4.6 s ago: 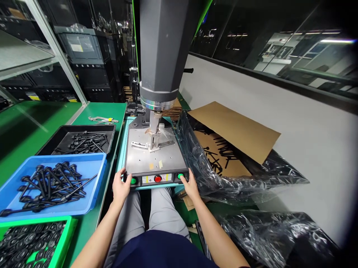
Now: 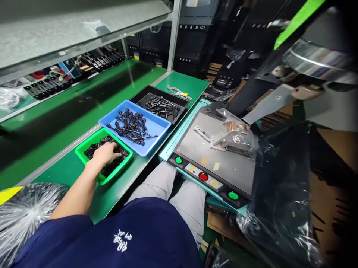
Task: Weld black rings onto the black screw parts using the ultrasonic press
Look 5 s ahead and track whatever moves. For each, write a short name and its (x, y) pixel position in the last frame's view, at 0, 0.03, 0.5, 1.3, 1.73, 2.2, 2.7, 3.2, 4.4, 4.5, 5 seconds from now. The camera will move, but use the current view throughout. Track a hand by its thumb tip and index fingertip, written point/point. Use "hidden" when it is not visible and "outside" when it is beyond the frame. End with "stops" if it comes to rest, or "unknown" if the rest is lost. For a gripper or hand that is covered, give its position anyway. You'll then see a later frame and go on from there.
clear plastic film: (239, 136) (239, 136) (239, 136) (239, 136) (239, 136) (239, 136) (239, 136) (239, 136) (244, 119) (242, 120) (239, 117)
black screw part: hidden hidden hidden (207, 185) (211, 184) (218, 188) (209, 178) (202, 175) (263, 131) (262, 131) (251, 125)
black ring: hidden hidden hidden (196, 171) (197, 170) (201, 172) (190, 164) (187, 162) hidden hidden hidden
left hand: (121, 153)/(117, 151) (121, 155)/(118, 152) (116, 150)/(116, 151) (195, 170)/(195, 166) (197, 169)/(194, 167) (202, 170)/(199, 168) (190, 163)/(189, 162) (186, 164)/(186, 161) (250, 118)/(247, 116) (247, 118)/(246, 115) (243, 115)/(244, 111)

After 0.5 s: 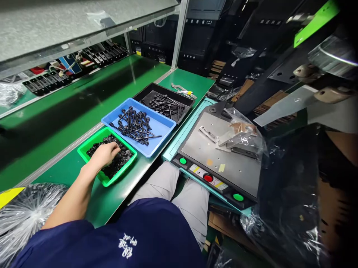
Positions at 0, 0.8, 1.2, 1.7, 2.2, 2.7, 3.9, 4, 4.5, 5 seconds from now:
clear plastic film: (245, 136) (245, 136) (245, 136) (245, 136) (245, 136) (245, 136) (256, 120) (254, 121) (250, 117) (248, 123)
black screw part: hidden (223, 192) (226, 190) (234, 194) (223, 184) (215, 180) (283, 135) (282, 135) (269, 128) (257, 132)
black ring: hidden (206, 174) (206, 173) (211, 175) (199, 166) (196, 164) hidden hidden hidden hidden
left hand: (121, 150)/(121, 151) (206, 173)/(204, 168) (208, 173)/(203, 169) (213, 173)/(209, 170) (200, 166)/(198, 165) (195, 167)/(194, 163) (264, 119)/(260, 117) (260, 119)/(259, 116) (256, 116)/(256, 112) (253, 121)/(253, 117)

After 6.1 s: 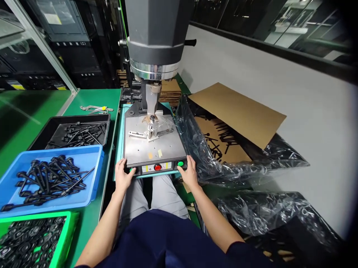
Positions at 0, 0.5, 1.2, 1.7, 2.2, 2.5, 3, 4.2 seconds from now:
clear plastic film: (158, 125) (158, 125) (158, 125) (154, 123) (150, 119) (149, 115) (152, 127) (157, 125)
black screw part: (152, 122) (152, 122) (152, 122) (152, 122) (154, 120) (151, 119) (155, 145) hidden
left hand: (133, 167)/(125, 158) (132, 168)/(123, 158) (142, 144)/(139, 139) (150, 122)/(148, 128) (151, 116)/(147, 121) (148, 112)/(145, 116) (149, 136)/(147, 139) (86, 173)/(86, 171)
right hand: (180, 165)/(187, 155) (181, 164)/(188, 155) (181, 164)/(188, 156) (174, 154)/(172, 151) (154, 124)/(154, 117) (150, 117)/(149, 116) (155, 147)/(156, 139) (128, 159)/(129, 156)

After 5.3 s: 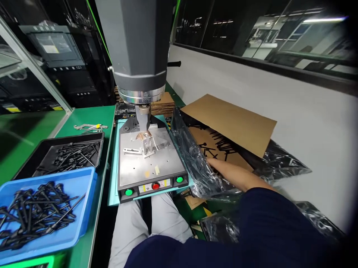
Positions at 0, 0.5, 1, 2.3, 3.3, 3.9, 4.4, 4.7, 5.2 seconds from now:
clear plastic film: (152, 140) (152, 140) (152, 140) (152, 140) (152, 140) (152, 140) (152, 140) (150, 142) (141, 136)
black screw part: hidden hidden (209, 156) (159, 205) (152, 193) (147, 166) (151, 175) (149, 173) (148, 141)
black ring: hidden hidden hidden (140, 189) (148, 185) (144, 155) hidden hidden hidden

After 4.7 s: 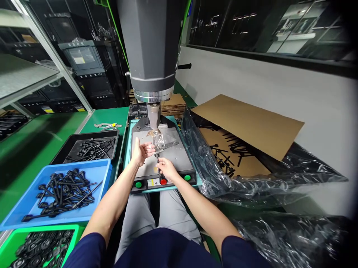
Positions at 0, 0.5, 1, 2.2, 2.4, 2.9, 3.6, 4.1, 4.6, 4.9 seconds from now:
clear plastic film: (160, 139) (151, 133) (149, 131) (155, 137) (160, 140) stops
black screw part: (158, 167) (158, 138) (155, 137) stops
left hand: (141, 137)/(150, 144) (153, 129)/(151, 130) (152, 128)/(150, 129) (152, 138)/(149, 139) (153, 141)/(150, 144) (140, 156)/(139, 155) (137, 183)/(130, 174) (133, 171)/(128, 165) (150, 142)/(149, 144) (153, 141)/(151, 143)
right hand: (157, 164)/(156, 161) (158, 139)/(157, 139) (157, 137)/(157, 132) (160, 142)/(164, 135) (162, 153)/(164, 147) (187, 167)/(188, 165) (188, 176)/(196, 169) (192, 178)/(196, 170) (185, 169)/(184, 166) (161, 158)/(159, 153)

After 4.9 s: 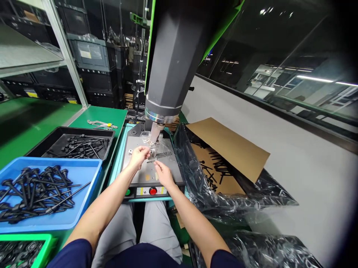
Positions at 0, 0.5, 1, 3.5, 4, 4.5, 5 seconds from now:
clear plastic film: (155, 148) (150, 143) (152, 147) (162, 149) stops
black screw part: (153, 145) (154, 143) (149, 169) hidden hidden hidden hidden
black ring: hidden hidden hidden hidden hidden (144, 212) (153, 192)
right hand: (156, 165)/(153, 161) (154, 143)/(154, 138) (154, 159)/(153, 156) unknown

